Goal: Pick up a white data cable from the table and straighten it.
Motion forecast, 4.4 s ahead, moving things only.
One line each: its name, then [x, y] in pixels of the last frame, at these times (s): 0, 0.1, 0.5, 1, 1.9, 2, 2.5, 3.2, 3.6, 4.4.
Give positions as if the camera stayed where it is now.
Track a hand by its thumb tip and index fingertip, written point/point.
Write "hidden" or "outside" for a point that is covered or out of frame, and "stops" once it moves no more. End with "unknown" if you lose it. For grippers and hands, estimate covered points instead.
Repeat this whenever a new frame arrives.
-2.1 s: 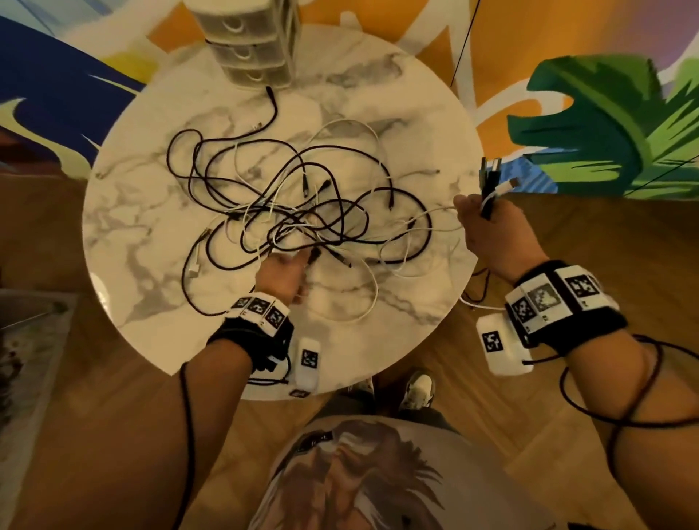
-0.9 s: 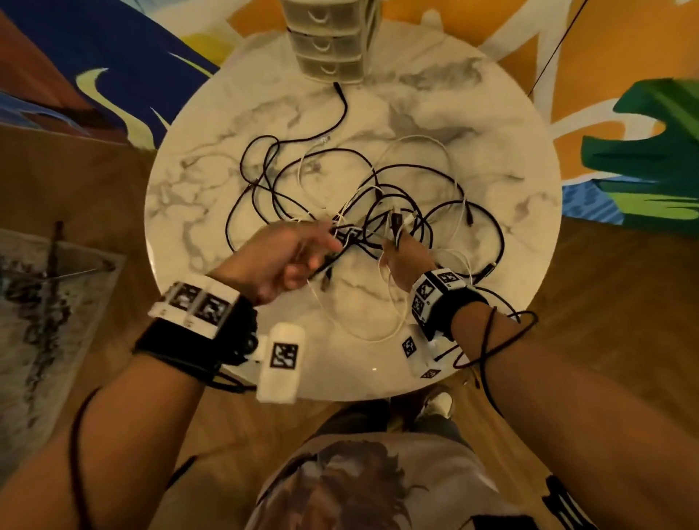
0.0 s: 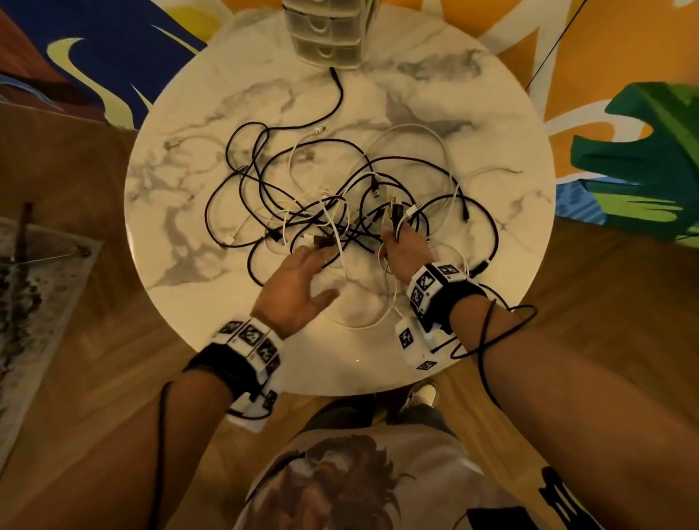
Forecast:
bundle of data cables: [398, 219] [398, 219] [398, 218] [502, 219] [567, 239] [635, 231] outside [624, 254] [542, 239] [697, 242]
white data cable: [388, 284] [388, 288] [390, 283] [430, 290] [534, 334] [549, 315] [592, 276] [565, 351] [473, 269] [565, 268]
tangle of black and white cables: [333, 208] [330, 210] [333, 198] [348, 202] [421, 231] stops
left hand: [333, 288]/[334, 255] [343, 270]/[341, 266] [337, 170]/[342, 192] [330, 163]/[330, 154] [421, 291]/[428, 257] [393, 272]/[402, 235] [432, 260]/[439, 223] [476, 209]/[458, 216] [436, 274]/[435, 277] [403, 264]/[404, 236]
right hand: [385, 229]/[386, 232] [385, 231]/[387, 232] [385, 231]/[386, 241] [486, 221]/[465, 237] [537, 235]/[530, 272] [601, 220]/[592, 255] outside [595, 241]/[565, 274] [518, 241]/[498, 261] [658, 233]/[629, 251]

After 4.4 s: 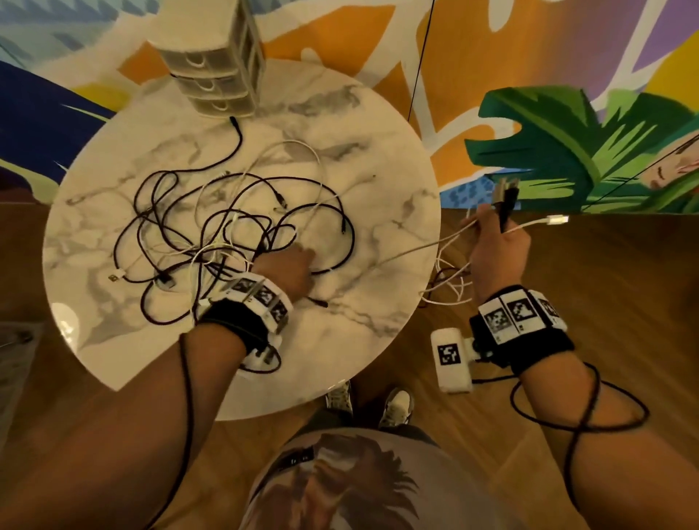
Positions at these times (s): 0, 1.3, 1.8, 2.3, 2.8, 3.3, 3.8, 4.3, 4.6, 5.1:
bundle of data cables: [505, 205] [401, 233] [487, 219] [577, 258] [607, 289] [651, 302] [674, 286] outside outside [647, 280]
white data cable: [426, 247] [364, 284] [436, 255] [491, 296] [553, 361] [567, 334] [587, 371] [547, 309] [560, 301] [550, 338]
left hand: [314, 275]/[313, 250] [380, 278]/[371, 284] [286, 262]/[283, 254] [490, 281]/[483, 291] [584, 318]/[575, 291] [510, 310]/[525, 272] [622, 374]/[630, 358] [478, 245]/[456, 242] [498, 245]/[461, 263] [559, 297]/[532, 296]
right hand: [481, 205]/[463, 223] [383, 240]/[386, 265] [469, 225]/[462, 241] [551, 257]/[526, 267] [585, 288]/[567, 300] [625, 300]/[598, 314] [652, 286]/[621, 298] outside outside [617, 272]/[603, 294]

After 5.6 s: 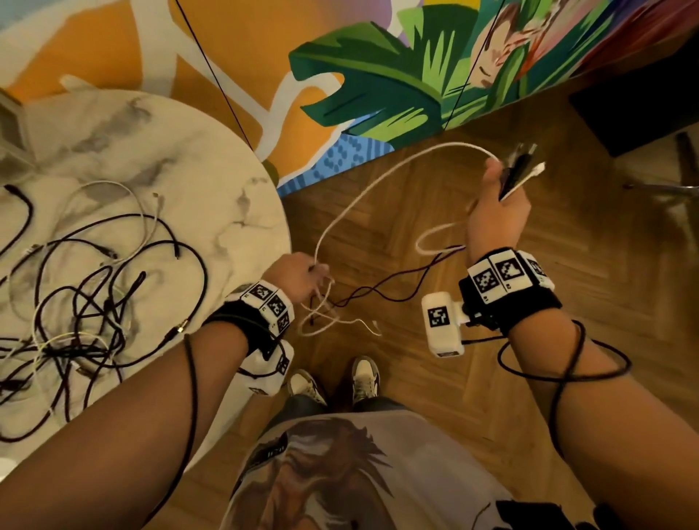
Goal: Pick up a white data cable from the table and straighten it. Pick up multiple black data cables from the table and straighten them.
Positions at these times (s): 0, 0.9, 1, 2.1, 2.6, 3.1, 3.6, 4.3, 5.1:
bundle of data cables: [513, 177] [465, 197] [465, 201] [401, 292] [490, 207] [476, 191] [415, 142] [405, 191] hidden
white data cable: [377, 184] [391, 233] [386, 226] [375, 231] [378, 289] [394, 297] [374, 311] [371, 304] [348, 308]
left hand: [327, 265]/[320, 289] [302, 221]/[305, 231] [306, 199]/[311, 212] [322, 166]/[328, 186] [370, 247]/[392, 223] [434, 260]/[445, 224] [426, 151]/[401, 181] [391, 216]/[389, 240] [360, 230]/[365, 221]
right hand: [495, 163]/[475, 176] [449, 190]/[441, 220] [449, 194]/[441, 225] [387, 306]/[402, 325] [454, 222]/[467, 255] [440, 193]/[443, 235] [365, 250]/[379, 261] [402, 179]/[365, 189] [330, 275]/[324, 268]

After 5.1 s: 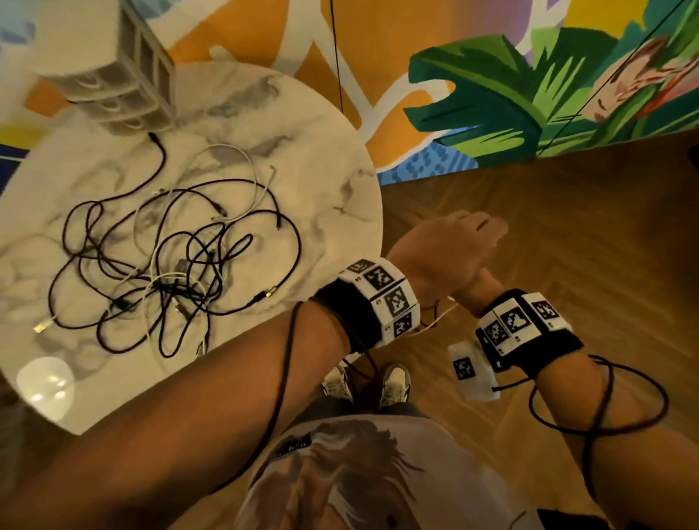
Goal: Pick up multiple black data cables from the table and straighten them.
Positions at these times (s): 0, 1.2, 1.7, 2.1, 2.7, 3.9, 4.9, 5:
bundle of data cables: hidden [385, 252] [369, 226] [390, 216] [464, 166] [343, 163] [387, 177] [378, 188]
white data cable: [437, 317] [364, 308] [377, 298] [363, 303] [372, 298] hidden [378, 289] [372, 298]
black data cable: [298, 243] [304, 237] [297, 272] [298, 254] [317, 232] [258, 210] [283, 211] [280, 213]
tangle of black and white cables: [164, 262] [164, 262] [164, 262] [164, 262] [164, 262] [178, 257] [167, 258] [167, 258]
left hand: [486, 245]/[491, 238] [328, 242]/[343, 261] [372, 291]/[360, 315] [231, 292]/[229, 301] [245, 267]/[246, 269] [163, 297]/[164, 279] [199, 233]/[204, 227] [195, 230]/[199, 231]
right hand: [427, 280]/[420, 272] [352, 251]/[364, 280] [335, 231]/[324, 264] [372, 219]/[374, 244] [432, 162]/[428, 191] [319, 162]/[329, 200] [360, 180]/[375, 214] [356, 191]/[370, 223]

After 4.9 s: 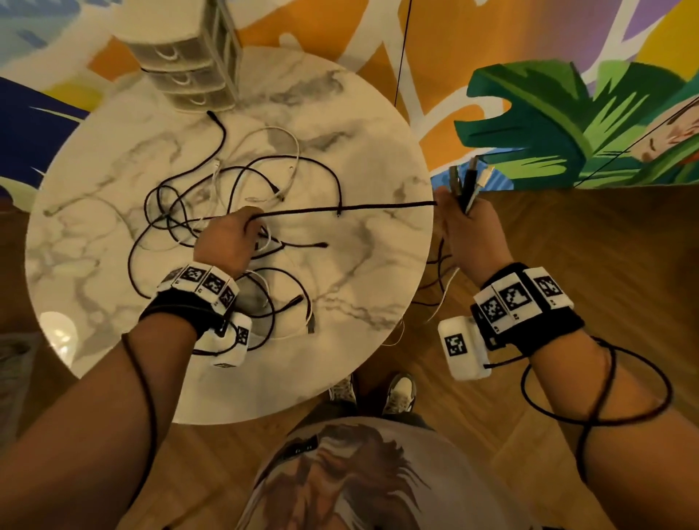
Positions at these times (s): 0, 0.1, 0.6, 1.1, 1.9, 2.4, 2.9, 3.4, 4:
bundle of data cables: [467, 190] [455, 200] [405, 228] [462, 191] [490, 274] [576, 227] [583, 225] [552, 196] [608, 176]
white data cable: [439, 301] [430, 308] [411, 328] [415, 305] [424, 336] [469, 334] [486, 318] [501, 326] [526, 348]
black data cable: [344, 208] [341, 209] [311, 199] [318, 179] [445, 227] [495, 280] [498, 291] [531, 325] [568, 269]
tangle of black and white cables: [224, 235] [224, 235] [239, 240] [247, 228] stops
left hand: [258, 217]/[261, 211] [255, 214]/[256, 215] [223, 194]/[229, 205] [194, 176]/[198, 178] [412, 146]/[421, 166] [560, 208]/[567, 206] [598, 239]/[589, 208] [599, 210]/[595, 245] outside
right hand: [437, 189]/[449, 225] [430, 199]/[442, 233] [385, 229]/[393, 265] [435, 187]/[440, 223] [468, 274]/[460, 294] [519, 235]/[522, 252] unknown

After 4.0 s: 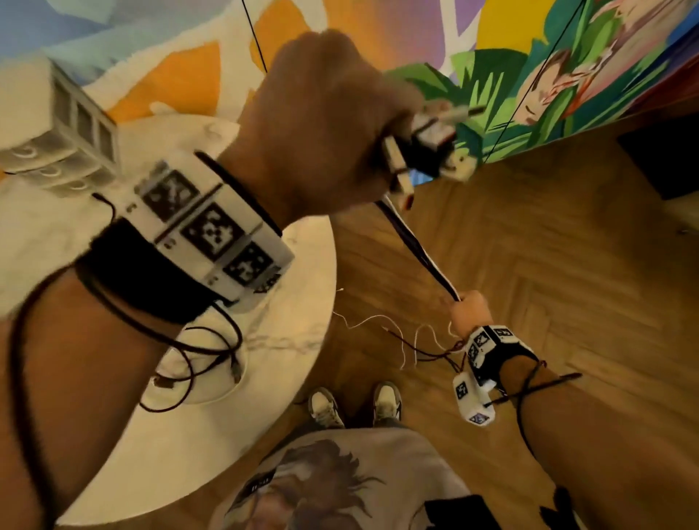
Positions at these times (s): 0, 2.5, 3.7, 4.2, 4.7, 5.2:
bundle of data cables: [415, 164] [341, 132] [355, 121] [356, 187] [350, 216] [337, 245]
white data cable: [404, 333] [412, 269] [374, 292] [359, 304] [339, 315] [324, 323]
black data cable: [417, 251] [372, 223] [381, 218] [381, 278] [351, 301] [350, 321]
left hand: [445, 100]/[402, 132] outside/[313, 6] [366, 96]/[360, 143] [388, 183]/[378, 182] [368, 208]/[355, 202] [243, 381]/[231, 377]
right hand: [439, 296]/[443, 313] [467, 326]/[468, 340] [403, 293]/[417, 290] [331, 205]/[327, 200] [331, 239]/[315, 235] [312, 245]/[315, 291]

